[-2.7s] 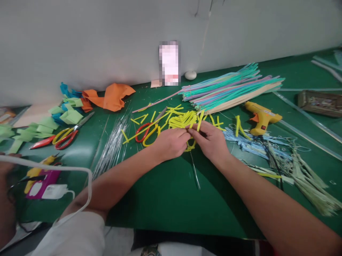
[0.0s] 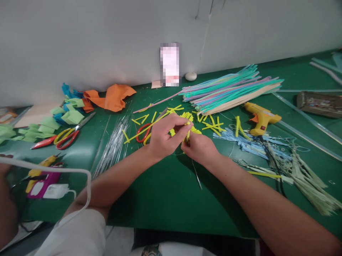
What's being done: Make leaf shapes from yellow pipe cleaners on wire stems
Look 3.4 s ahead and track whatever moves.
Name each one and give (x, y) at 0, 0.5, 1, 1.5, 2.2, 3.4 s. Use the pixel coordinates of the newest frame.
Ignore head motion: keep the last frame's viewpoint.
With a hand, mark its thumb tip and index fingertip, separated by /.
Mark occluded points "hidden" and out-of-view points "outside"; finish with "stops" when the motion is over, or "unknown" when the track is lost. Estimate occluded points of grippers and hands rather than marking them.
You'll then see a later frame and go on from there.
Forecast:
long yellow pipe cleaner: (189, 132) (189, 135) (184, 132) (184, 126) (184, 128) (195, 129)
wire stem with short yellow pipe cleaner piece: (193, 165) (201, 169) (198, 167) (197, 166) (197, 166) (202, 157)
left hand: (190, 125)/(192, 129) (191, 128)/(193, 130) (183, 121)/(182, 122) (191, 135)/(188, 136) (187, 137)/(191, 133) (181, 129)/(179, 130)
right hand: (186, 142)/(185, 141) (186, 143)/(184, 141) (188, 145)/(189, 145) (191, 140)/(187, 144) (188, 141)/(186, 141) (196, 129)/(195, 130)

